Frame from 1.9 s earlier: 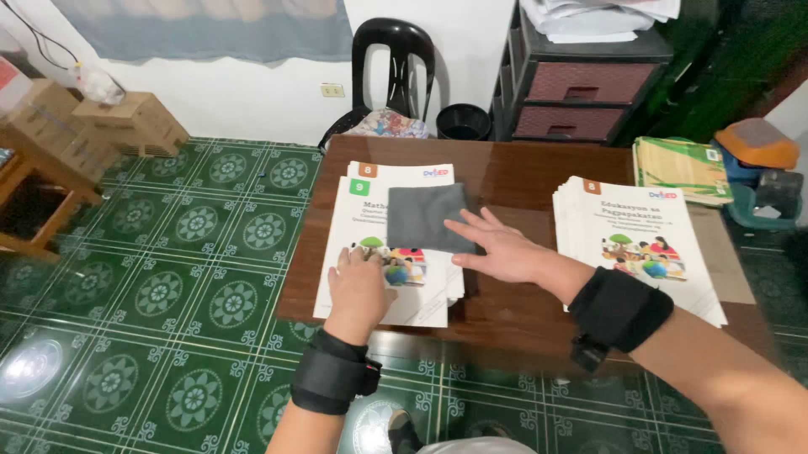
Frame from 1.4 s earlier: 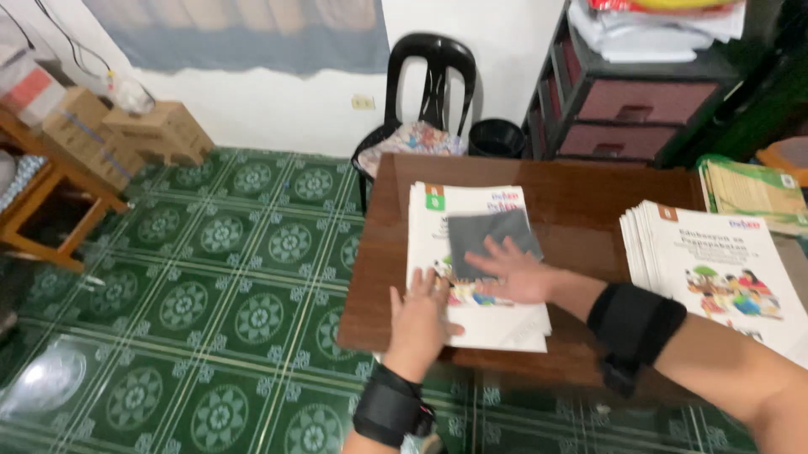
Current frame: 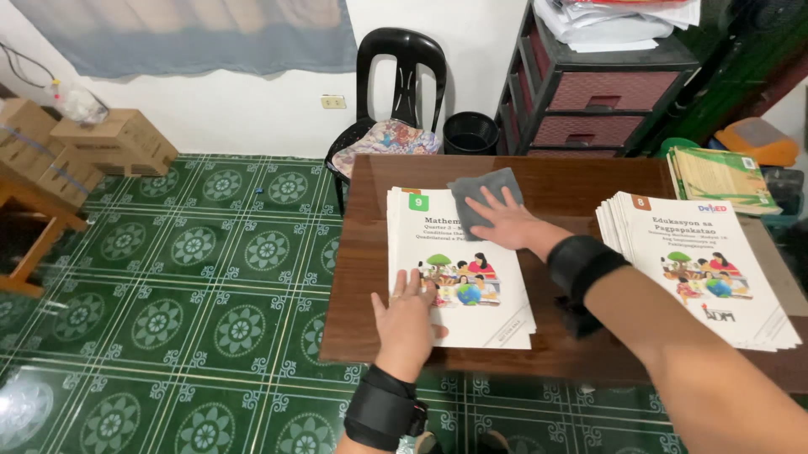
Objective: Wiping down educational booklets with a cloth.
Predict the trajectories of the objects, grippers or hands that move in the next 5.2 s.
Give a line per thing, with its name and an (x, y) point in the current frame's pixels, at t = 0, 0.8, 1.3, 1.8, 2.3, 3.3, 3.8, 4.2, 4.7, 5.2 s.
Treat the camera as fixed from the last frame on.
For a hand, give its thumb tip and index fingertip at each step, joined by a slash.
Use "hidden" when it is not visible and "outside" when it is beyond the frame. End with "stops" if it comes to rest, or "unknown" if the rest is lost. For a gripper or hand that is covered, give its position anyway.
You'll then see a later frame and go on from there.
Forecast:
dark gray cloth: (486, 199) (558, 300) (539, 238) (447, 266) (443, 196) (485, 233) (514, 235) stops
Mathematics grade 9 booklet: (460, 267) (461, 271) (461, 243) (420, 288) (415, 286) (339, 274) (433, 268) (437, 264) (452, 265) (573, 251)
left hand: (439, 337)/(432, 286) (481, 362)/(477, 305) (422, 306)/(414, 295) (392, 323)/(389, 344) (390, 324)/(388, 346) (299, 326)/(288, 315) (456, 341)/(457, 328) (415, 307)/(403, 286) (396, 296)/(380, 270) (509, 287)/(483, 251)
right hand: (473, 235)/(466, 203) (582, 330)/(562, 301) (556, 266)/(546, 230) (440, 330)/(428, 290) (422, 238)/(419, 205) (466, 265)/(468, 233) (494, 259)/(485, 252) (489, 289)/(494, 245) (510, 282)/(511, 249) (634, 279)/(636, 238)

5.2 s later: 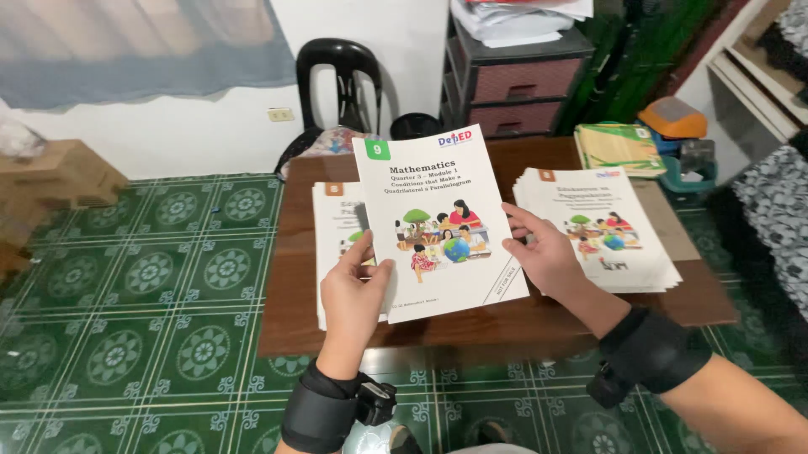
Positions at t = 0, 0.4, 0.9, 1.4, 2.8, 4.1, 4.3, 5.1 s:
dark gray cloth: (416, 220) (416, 220) (416, 220) (416, 220) (416, 220) (370, 195) (414, 189) (405, 296)
Mathematics grade 9 booklet: (437, 223) (562, 215) (620, 216) (602, 228) stops
left hand: (389, 263)/(365, 233) (535, 252)/(510, 216) (601, 244)/(576, 214) (571, 256)/(567, 229) (436, 274)/(417, 241) (365, 301)/(346, 267) (364, 300)/(344, 267) (347, 306)/(348, 272)
right hand: (507, 245)/(505, 208) (633, 236)/(633, 203) (687, 233)/(689, 206) (655, 252)/(655, 231) (472, 266)/(453, 230) (356, 218)/(353, 185) (398, 211)/(402, 181) (409, 328)/(392, 296)

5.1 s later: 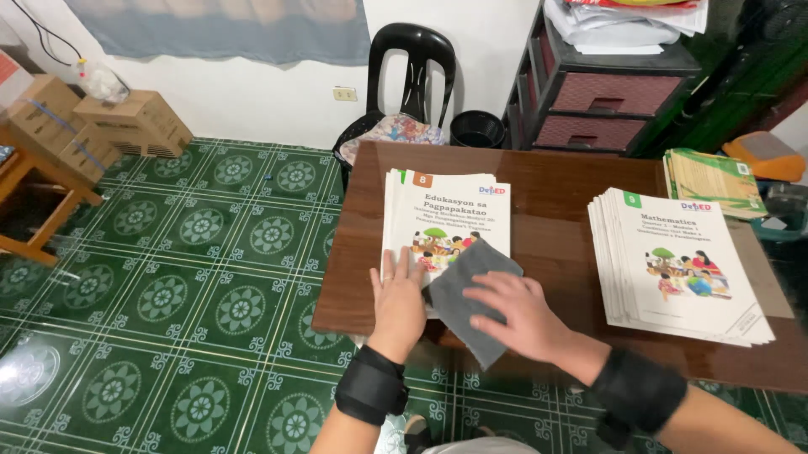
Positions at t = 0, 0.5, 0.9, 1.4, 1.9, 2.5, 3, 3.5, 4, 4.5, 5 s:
dark gray cloth: (473, 296) (488, 310) (467, 183) (453, 248) (450, 231) (456, 181) (478, 296) (551, 234) (446, 231) (396, 244) (411, 236)
Edukasyon sa Pagpapakatao grade 8 booklet: (454, 242) (454, 242) (454, 242) (454, 242) (454, 242) (454, 242) (451, 245) (469, 213) (397, 255) stops
left hand: (412, 296)/(418, 262) (423, 313)/(429, 269) (418, 304)/(416, 268) (424, 306)/(423, 289) (442, 310)/(431, 281) (438, 314)/(435, 285) (434, 326)/(437, 288) (428, 300)/(431, 274) (372, 294)/(371, 316) (378, 296)/(374, 317) (382, 297)/(375, 321)
right hand: (477, 329)/(462, 294) (488, 277)/(484, 251) (506, 198)/(506, 184) (479, 258)/(470, 246) (465, 264)/(448, 230) (471, 207)/(453, 183) (508, 318)/(479, 297) (566, 251)/(561, 218) (461, 253)/(451, 214) (413, 285)/(387, 258) (409, 289)/(398, 249)

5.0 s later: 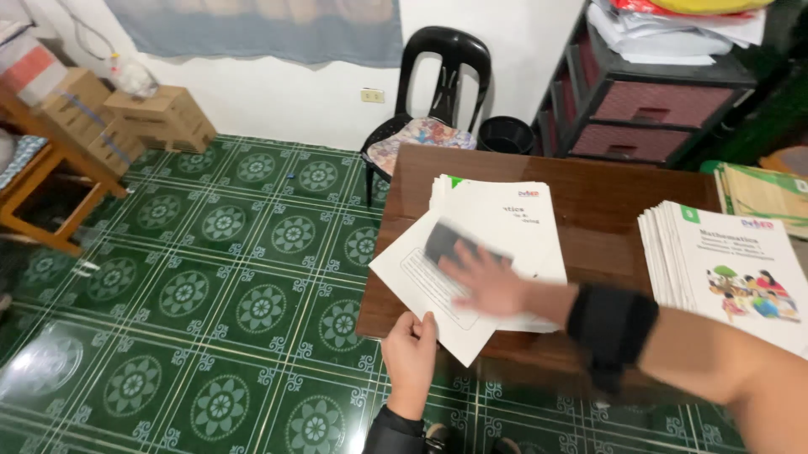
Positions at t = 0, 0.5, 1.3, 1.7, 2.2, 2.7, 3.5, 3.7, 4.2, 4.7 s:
dark gray cloth: (457, 250) (525, 243) (554, 256) stops
Edukasyon sa Pagpapakatao grade 8 booklet: (448, 275) (426, 257) (490, 253) (486, 255) (500, 249) (644, 244) (794, 289) (776, 297) (756, 293) (756, 289)
left hand: (432, 315)/(424, 340) (384, 295)/(377, 289) (500, 324)/(498, 310) (450, 289)/(428, 257) (469, 282)/(446, 249) (631, 287)/(607, 243) (777, 321)/(757, 281) (753, 321)/(737, 281) (721, 319)/(722, 285) (768, 320)/(755, 279)
right hand: (455, 306)/(443, 263) (510, 286)/(503, 253) (574, 259)/(562, 253) (549, 284)/(550, 258) (568, 285)/(568, 247) (724, 301)/(729, 260) outside outside outside outside

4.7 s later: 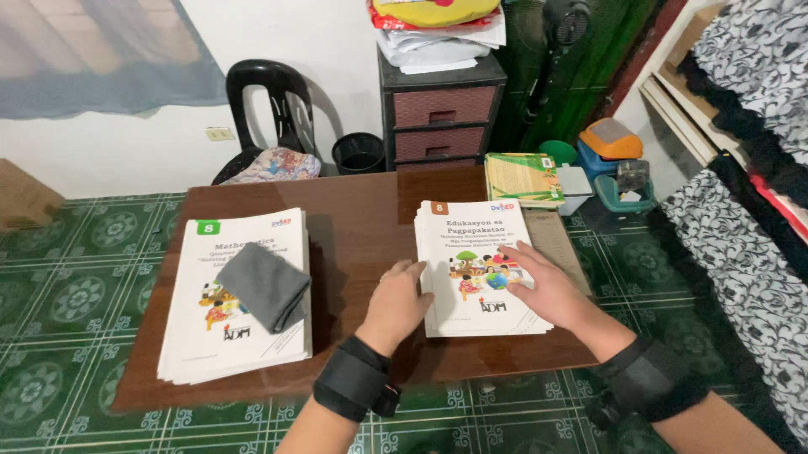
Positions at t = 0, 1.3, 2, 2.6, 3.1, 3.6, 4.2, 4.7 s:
dark gray cloth: (264, 286) (242, 278) (276, 236) (279, 212) (256, 296) (249, 241) (278, 339) (320, 332)
left hand: (429, 298)/(420, 263) (223, 344)/(200, 294) (217, 337)/(193, 294) (214, 332)/(190, 293) (198, 327)/(191, 298) (195, 329)/(187, 299) (214, 342)/(205, 311) (217, 383)/(220, 339)
right hand: (509, 287)/(503, 246) (252, 315)/(234, 267) (246, 291)/(243, 261) (263, 246)/(277, 216) (256, 345)/(251, 311) (249, 284)/(250, 250) (304, 371)/(276, 357) (337, 356)/(322, 340)

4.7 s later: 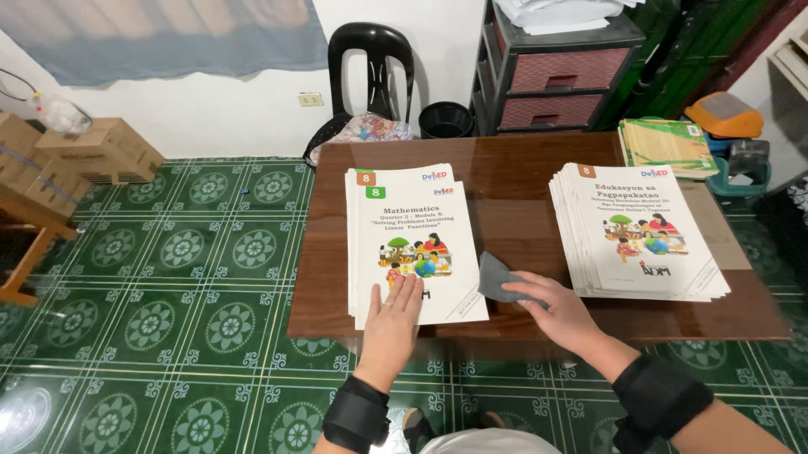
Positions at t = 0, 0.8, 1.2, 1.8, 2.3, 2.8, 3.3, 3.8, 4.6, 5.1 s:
dark gray cloth: (502, 280) (417, 209) (373, 257) (381, 170) (397, 248) (389, 230) (421, 230) (458, 242) stops
Mathematics grade 8 booklet: (417, 255) (374, 239) (384, 235) (375, 239) (379, 236) (379, 235) (332, 240) (385, 214) (597, 164) (664, 205)
left hand: (410, 320)/(417, 278) (363, 284)/(338, 274) (366, 283)/(356, 282) (366, 282)/(357, 276) (361, 284)/(351, 275) (367, 285)/(355, 281) (311, 286)/(298, 274) (363, 284)/(388, 241) (541, 228)/(498, 189) (627, 229)/(607, 190)
right hand: (523, 304)/(505, 287) (440, 233)/(423, 214) (383, 301)/(371, 273) (372, 196)/(372, 171) (417, 282)/(398, 260) (406, 277)/(389, 250) (425, 273)/(412, 245) (432, 212)/(412, 199) (689, 208)/(666, 158) (731, 234)/(729, 210)

